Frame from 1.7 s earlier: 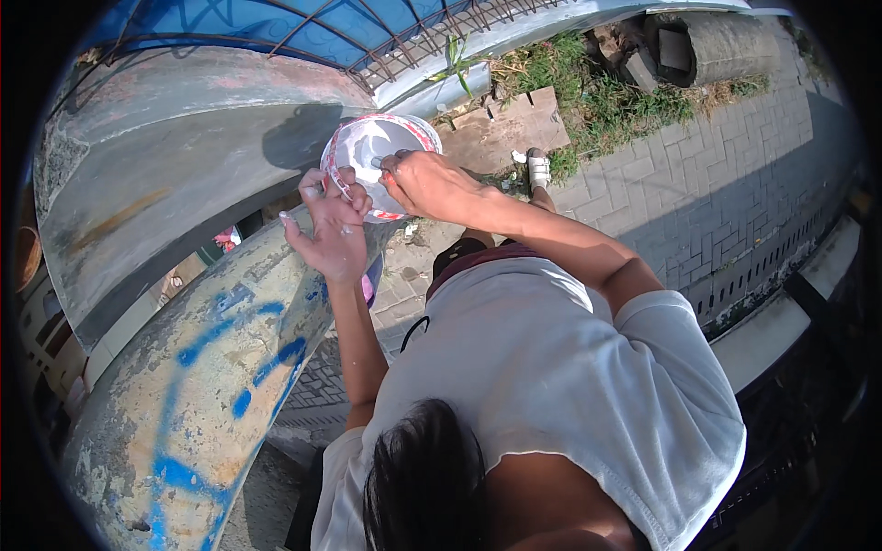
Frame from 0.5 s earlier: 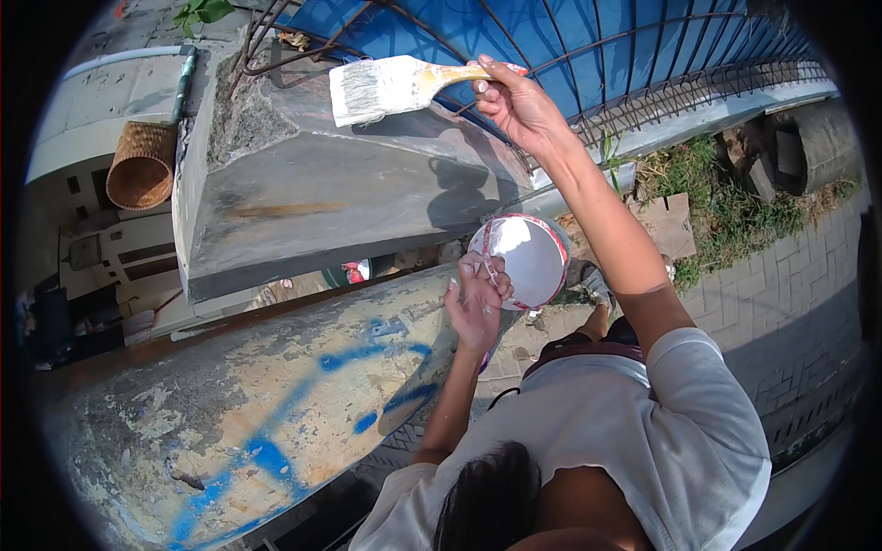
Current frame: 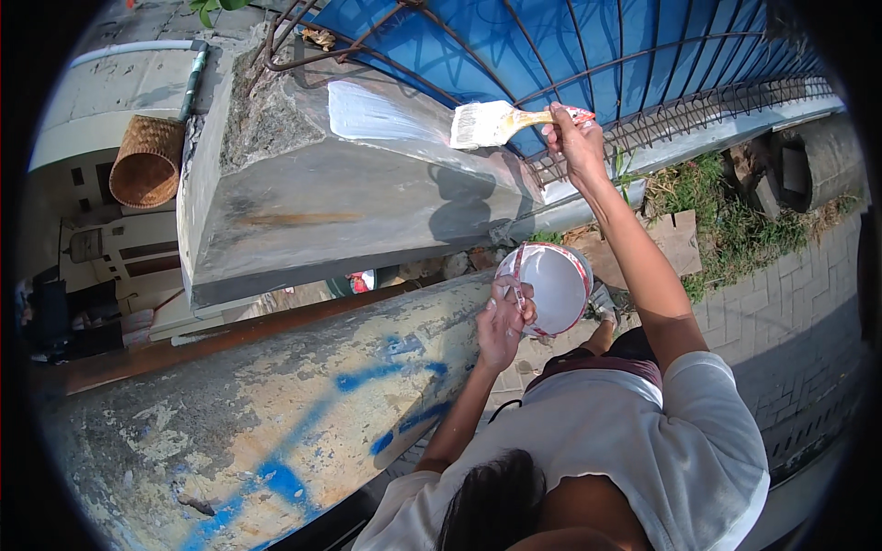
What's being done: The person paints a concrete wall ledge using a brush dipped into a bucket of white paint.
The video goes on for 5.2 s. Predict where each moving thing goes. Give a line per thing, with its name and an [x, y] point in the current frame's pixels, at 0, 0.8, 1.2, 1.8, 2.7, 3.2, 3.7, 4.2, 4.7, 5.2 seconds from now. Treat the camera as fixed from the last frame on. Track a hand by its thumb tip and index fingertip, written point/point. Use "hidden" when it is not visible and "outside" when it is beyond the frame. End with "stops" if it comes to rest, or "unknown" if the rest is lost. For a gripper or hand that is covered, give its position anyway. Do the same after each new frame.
wide paintbrush with wooden handle: [506, 121] [418, 92] [374, 79] [430, 76] [433, 69] [542, 171] [422, 83] [477, 106] [478, 109] [491, 113]
left hand: [490, 297]/[520, 282] [517, 293]/[536, 277] [521, 294]/[540, 279] [523, 293]/[541, 278] [526, 297]/[545, 283] [531, 300]/[547, 286] [529, 304]/[544, 289] stops
right hand: [549, 96]/[541, 101] [485, 69]/[472, 77] [454, 61]/[443, 68] [466, 40]/[464, 50] [511, 39]/[491, 48] [549, 145]/[553, 151] [503, 57]/[482, 63] [480, 75]/[490, 83] [474, 99]/[484, 98] [494, 102]/[496, 97]

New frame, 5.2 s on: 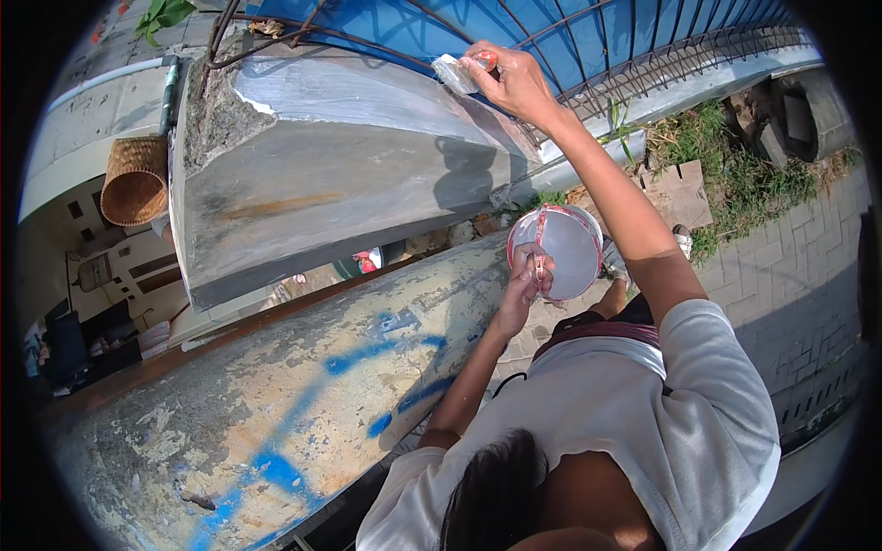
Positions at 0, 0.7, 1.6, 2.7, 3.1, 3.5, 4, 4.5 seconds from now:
wide paintbrush with wooden handle: [462, 72] [451, 89] [333, 60] [458, 90] [380, 70] [475, 66] [371, 54] [485, 111]
right hand: [462, 59]/[465, 55] [465, 65]/[471, 61] [402, 43]/[391, 51] [504, 85]/[497, 91] [452, 66]/[444, 72] [496, 46]/[499, 55] [450, 9]/[434, 22] [497, 83]/[505, 88]

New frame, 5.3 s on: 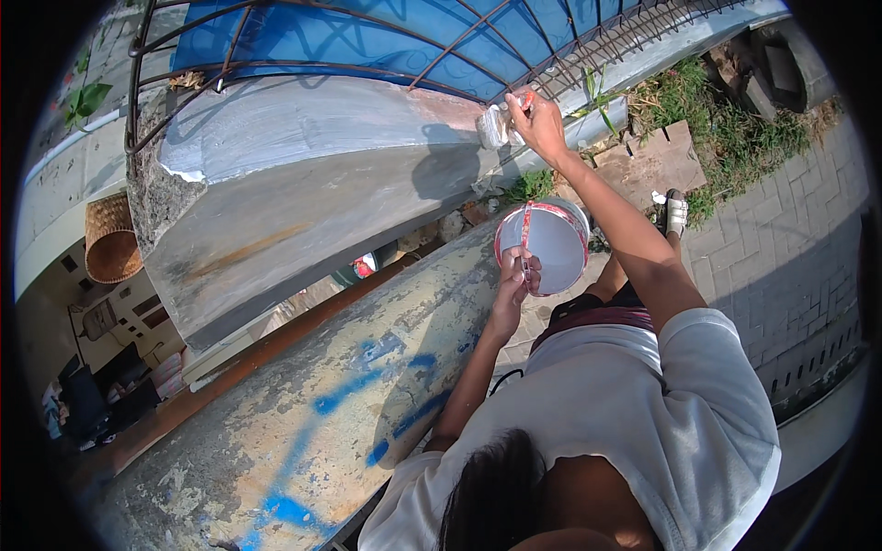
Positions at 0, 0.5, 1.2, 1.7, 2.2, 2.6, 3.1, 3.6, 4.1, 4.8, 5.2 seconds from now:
wide paintbrush with wooden handle: [500, 121] [248, 97] [413, 73] [548, 105] [551, 227] [562, 222] [598, 194] [615, 176] [597, 183] [593, 130] [513, 97]
small white and red paint bucket: [542, 258] [541, 259] [544, 252] [541, 245] [540, 235] [549, 243] [566, 220] [583, 199] [579, 184] [567, 186] [579, 193]
right hand: [508, 92]/[513, 97] outside/[329, 26] [466, 36]/[455, 48] [568, 87]/[570, 92] [551, 236]/[553, 230] [561, 229]/[558, 217] [633, 149]/[627, 172] [635, 136]/[631, 151] [595, 179]/[593, 176] [603, 95]/[599, 104] [549, 82]/[537, 84]

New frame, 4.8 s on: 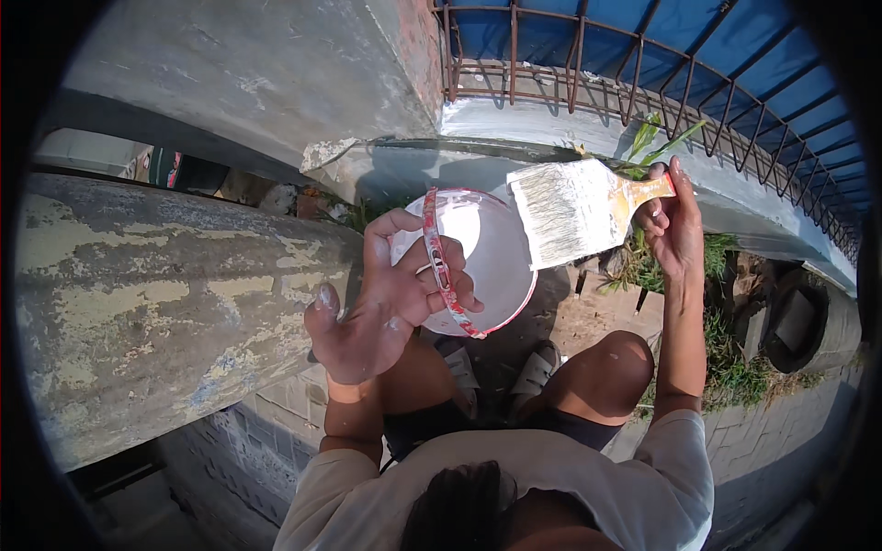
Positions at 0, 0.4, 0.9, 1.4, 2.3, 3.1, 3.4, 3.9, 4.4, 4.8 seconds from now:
wide paintbrush with wooden handle: [599, 202] [513, 1] outside [479, 24] hidden outside [489, 66] outside [478, 77] [494, 133]
small white and red paint bucket: [463, 262] [474, 298] [456, 315] [453, 302] [460, 306] [453, 315] [468, 310] [470, 311] [478, 305] [470, 314]
left hand: [295, 298]/[412, 210] [401, 290]/[431, 240] [400, 299]/[423, 253] [400, 289]/[423, 247] [404, 288]/[426, 246] [402, 300]/[423, 250] [416, 298]/[434, 251] [419, 297]/[439, 251] [420, 298]/[440, 250] [424, 308]/[445, 256]
right hand: [677, 156]/[655, 167] [609, 37]/[578, 26] outside [560, 30]/[537, 24] unknown

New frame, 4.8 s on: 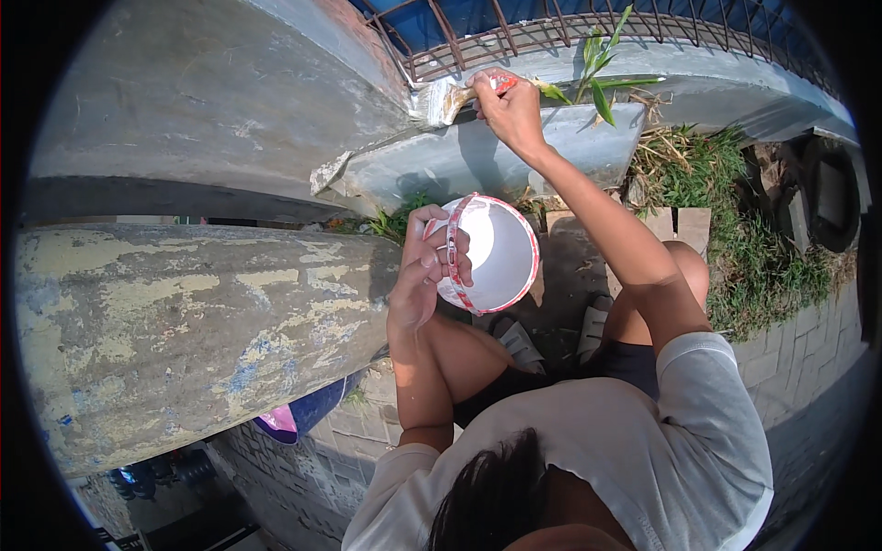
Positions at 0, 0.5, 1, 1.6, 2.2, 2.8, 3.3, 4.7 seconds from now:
wide paintbrush with wooden handle: [459, 96] [439, 117] [439, 120] [432, 55] [410, 69] [373, 14] [503, 201] [510, 186]
small white and red paint bucket: [482, 253] [477, 265] [481, 264] [486, 257] [481, 260] [485, 266] [469, 252] [484, 219]
left hand: [431, 252]/[446, 210] [432, 269]/[443, 221] [436, 265]/[446, 218] [444, 261]/[453, 215] [443, 263]/[451, 219] [452, 260]/[460, 217] [367, 240]/[429, 205] [364, 228]/[396, 167]
right hand: [480, 73]/[475, 78] [454, 110]/[452, 108] [458, 130]/[453, 116] [469, 70]/[460, 53] [412, 54]/[422, 55] outside [493, 152]/[516, 169] [507, 165]/[519, 172]

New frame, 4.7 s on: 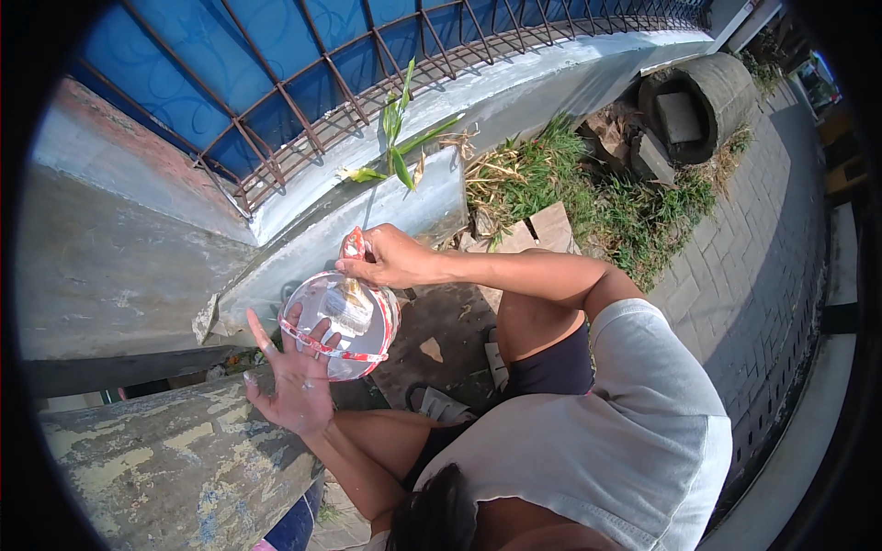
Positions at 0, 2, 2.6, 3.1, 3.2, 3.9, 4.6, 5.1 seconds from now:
wide paintbrush with wooden handle: [353, 282] [223, 187] [145, 143] [198, 206] [200, 184] [120, 145] [170, 112] [138, 87]
small white and red paint bucket: [339, 324] [315, 344] [323, 343] [316, 350] [317, 351] [319, 348] [328, 341] [331, 337]
left hand: [244, 373]/[252, 306] [237, 400]/[244, 315] [239, 397]/[249, 313] [239, 401]/[249, 316] [240, 403]/[250, 317] [240, 400]/[251, 317] [244, 388]/[258, 309] [247, 384]/[261, 306]
right hand: [342, 266]/[356, 266] [203, 178]/[222, 172] [170, 45]/[180, 54] [193, 196]/[199, 180] [192, 191]/[202, 177] [145, 42]/[152, 49] [173, 63]/[185, 74] [183, 33]/[177, 50]

